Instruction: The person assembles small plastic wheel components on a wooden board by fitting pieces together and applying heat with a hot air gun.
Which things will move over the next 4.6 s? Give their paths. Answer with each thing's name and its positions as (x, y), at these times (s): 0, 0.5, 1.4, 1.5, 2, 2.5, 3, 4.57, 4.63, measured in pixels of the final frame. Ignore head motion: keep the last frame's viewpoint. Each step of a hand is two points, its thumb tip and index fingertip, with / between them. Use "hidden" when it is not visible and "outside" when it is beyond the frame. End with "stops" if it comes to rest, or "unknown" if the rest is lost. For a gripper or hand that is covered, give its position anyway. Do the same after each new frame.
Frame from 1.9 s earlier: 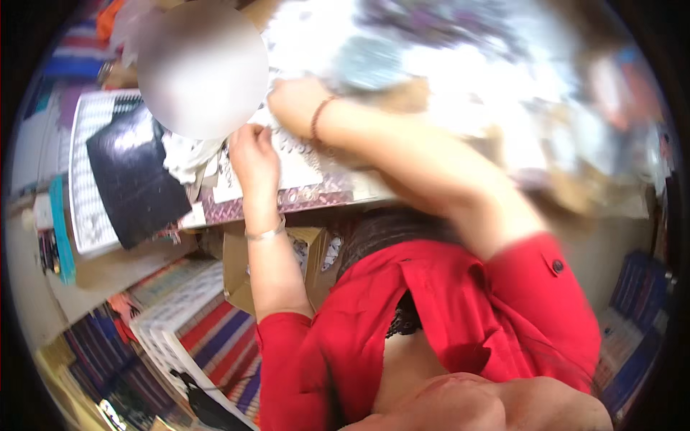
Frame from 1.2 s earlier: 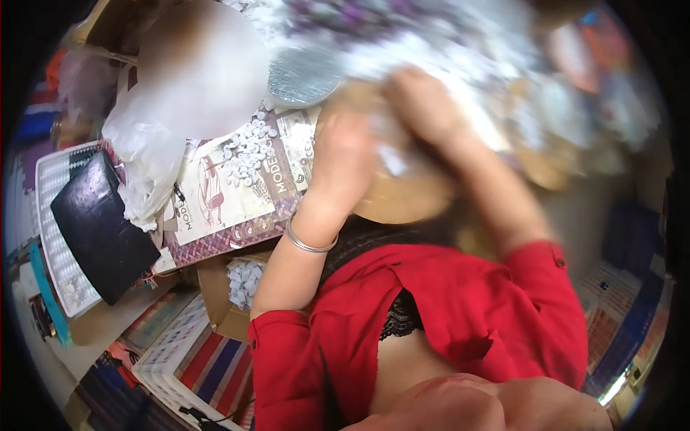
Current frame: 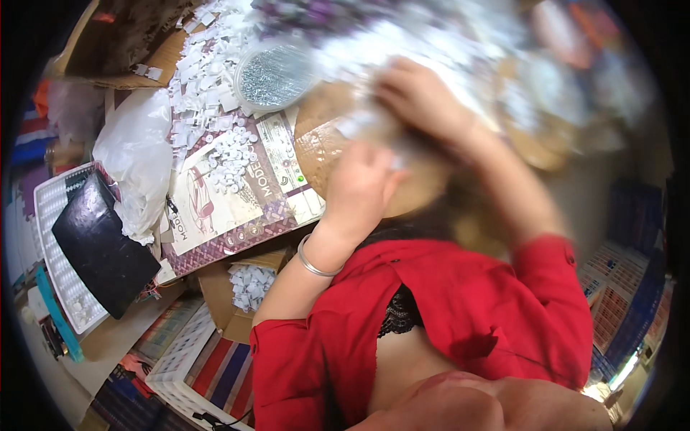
small gray plastic gearbox: (354, 124) (354, 124) (354, 124) (354, 124) (354, 124) (364, 119) (370, 121) (376, 121) (378, 124)
small gray plastic gearbox: (396, 163) (394, 146) (390, 147) stops
left hand: (391, 171)/(387, 156) (382, 155)/(383, 134) (382, 153)/(384, 135) (381, 155)/(383, 137) (380, 156)/(381, 140) (375, 146)/(370, 125) (366, 128)/(361, 115) (371, 141)/(365, 131) (370, 133)/(362, 122)
right hand: (377, 93)/(377, 88) (407, 136)/(412, 131) (413, 155)/(407, 143) (413, 157)/(404, 141) (411, 158)/(404, 145) (435, 70)/(434, 67) (390, 114)/(386, 107) (403, 73)/(403, 67) (385, 93)/(388, 89)

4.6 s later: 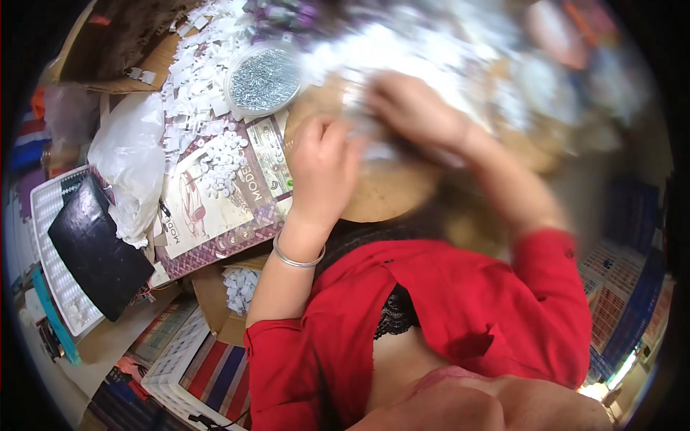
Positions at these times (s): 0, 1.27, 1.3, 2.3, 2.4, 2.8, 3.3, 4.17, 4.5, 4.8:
left hand: (356, 137)/(348, 126) (375, 159)/(366, 145) (370, 159)/(361, 146) (232, 130)/(231, 129) (233, 133)/(234, 130) (344, 153)/(355, 129) (344, 153)/(355, 129) (372, 163)/(368, 149) stops
right hand: (372, 95)/(374, 91) (382, 131)/(386, 125) (378, 130)/(382, 126) (372, 93)/(377, 96) (377, 99)/(376, 98) (360, 112)/(365, 113) (367, 114)/(368, 110) (388, 158)/(384, 149) (387, 159)/(388, 152) (389, 142)/(392, 139)

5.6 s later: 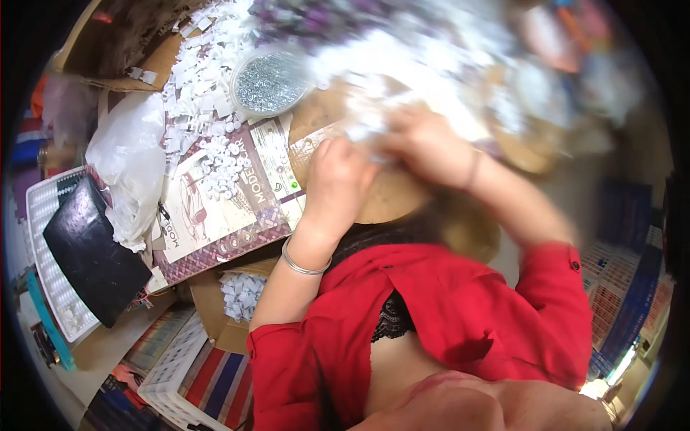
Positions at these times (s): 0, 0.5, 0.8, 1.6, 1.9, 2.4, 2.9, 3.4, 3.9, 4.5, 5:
thin blue brush: hidden hidden hidden hidden hidden hidden hidden hidden (555, 114) (453, 138) (447, 116)
left hand: (376, 169)/(369, 153) (360, 146)/(357, 120) (358, 144)/(347, 105) (353, 150)/(356, 143) (353, 148)/(350, 144) (369, 172)/(377, 158) (350, 170)/(362, 158) (342, 143)/(345, 136) (347, 144)/(347, 138) (362, 171)/(368, 161) (355, 148)/(360, 139)
right hand: (392, 153)/(390, 147) (375, 43)/(379, 30) (360, 95)/(362, 84) (403, 120)/(405, 104) (407, 132)/(406, 112) (409, 132)/(411, 128) (548, 130)/(575, 133) (560, 115)/(565, 112) (576, 129)/(574, 125) (480, 134)/(477, 126) (473, 113)/(470, 107)

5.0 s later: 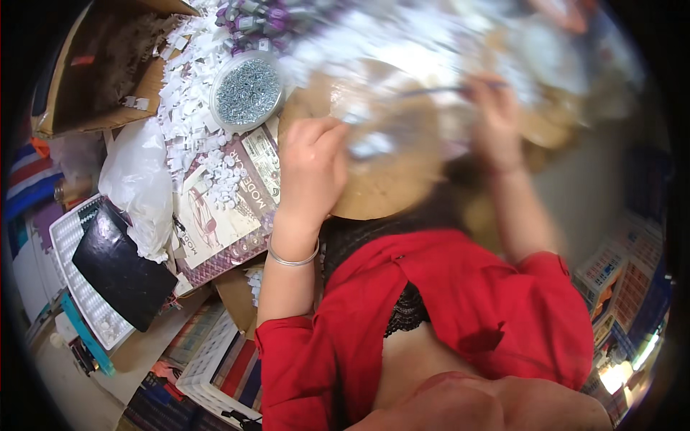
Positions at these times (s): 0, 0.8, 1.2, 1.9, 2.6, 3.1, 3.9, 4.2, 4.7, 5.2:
small gray plastic gearbox: (354, 116) (353, 116) (355, 112) (344, 113) (359, 107) (340, 109) (344, 108) (341, 110) (341, 110) hidden
thin blue brush: (444, 91) (578, 97) hidden hidden hidden hidden hidden hidden hidden hidden
left hand: (344, 141)/(347, 131) (337, 132)/(336, 119) (343, 129)/(342, 115) (344, 127)/(328, 102) (350, 123)/(343, 103) (336, 126)/(329, 111) (338, 126)/(330, 107) (334, 147)/(320, 121) (369, 156)/(364, 143) (304, 153)/(305, 148)
right hand: (472, 85)/(469, 78) (569, 103)/(580, 98) outside (370, 111)/(357, 96) (376, 110)/(366, 96) (421, 16)/(424, 6) (424, 45)/(410, 35) (409, 62)/(401, 45) (391, 150)/(385, 132) (260, 85)/(258, 78)

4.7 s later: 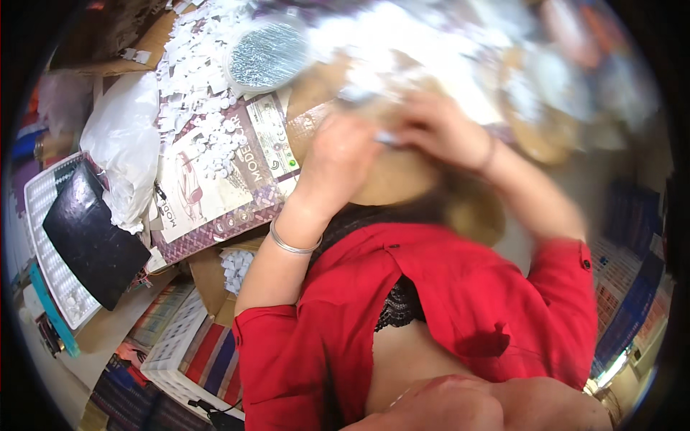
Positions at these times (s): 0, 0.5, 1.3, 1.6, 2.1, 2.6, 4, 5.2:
small gray plastic gearbox: (386, 138) (385, 136) (385, 135) (381, 135) (376, 132) (372, 118) hidden hidden
left hand: (377, 145)/(374, 131) (311, 133)/(313, 127) (367, 92)/(364, 89) (367, 91)/(365, 87) (362, 95)/(361, 87) (379, 125)/(361, 88) (238, 229)/(229, 220) (347, 120)/(347, 102)
right hand: (400, 142)/(397, 124) (282, 54)/(280, 48) (406, 119)/(405, 110) (400, 144)/(402, 138) (394, 141)/(400, 130) unknown

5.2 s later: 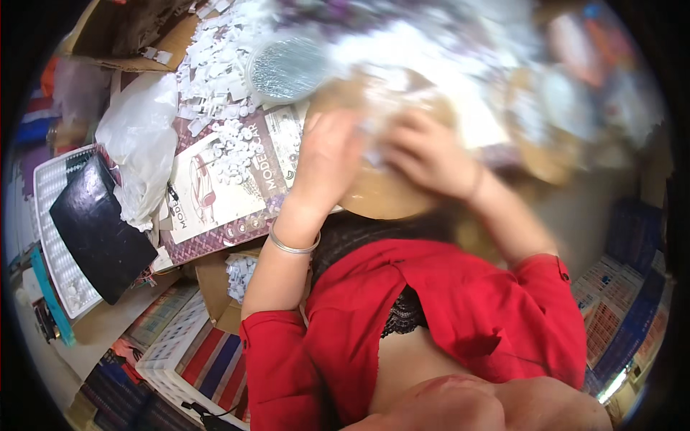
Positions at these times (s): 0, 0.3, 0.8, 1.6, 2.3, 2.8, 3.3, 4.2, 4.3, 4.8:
small white plastic gear housing: (373, 157) (380, 151) (380, 151) (368, 178) (379, 156) (388, 147) (383, 154) stops
left hand: (360, 134)/(362, 116) (365, 127)/(365, 105) (368, 127)/(367, 108) (373, 177)/(361, 155) (378, 160)/(381, 143) (383, 158)/(381, 142) (364, 134)/(354, 116) (373, 129)/(368, 112) (374, 129)/(369, 112) (380, 128)/(374, 112)
right hand: (392, 141)/(393, 133) (402, 76)/(409, 71) (387, 120)/(391, 111) (395, 82)/(399, 79) (403, 177)/(391, 148) (398, 141)/(400, 145) (456, 64)/(458, 60) (389, 113)/(389, 105) (388, 111)/(388, 103) (398, 118)/(390, 113)

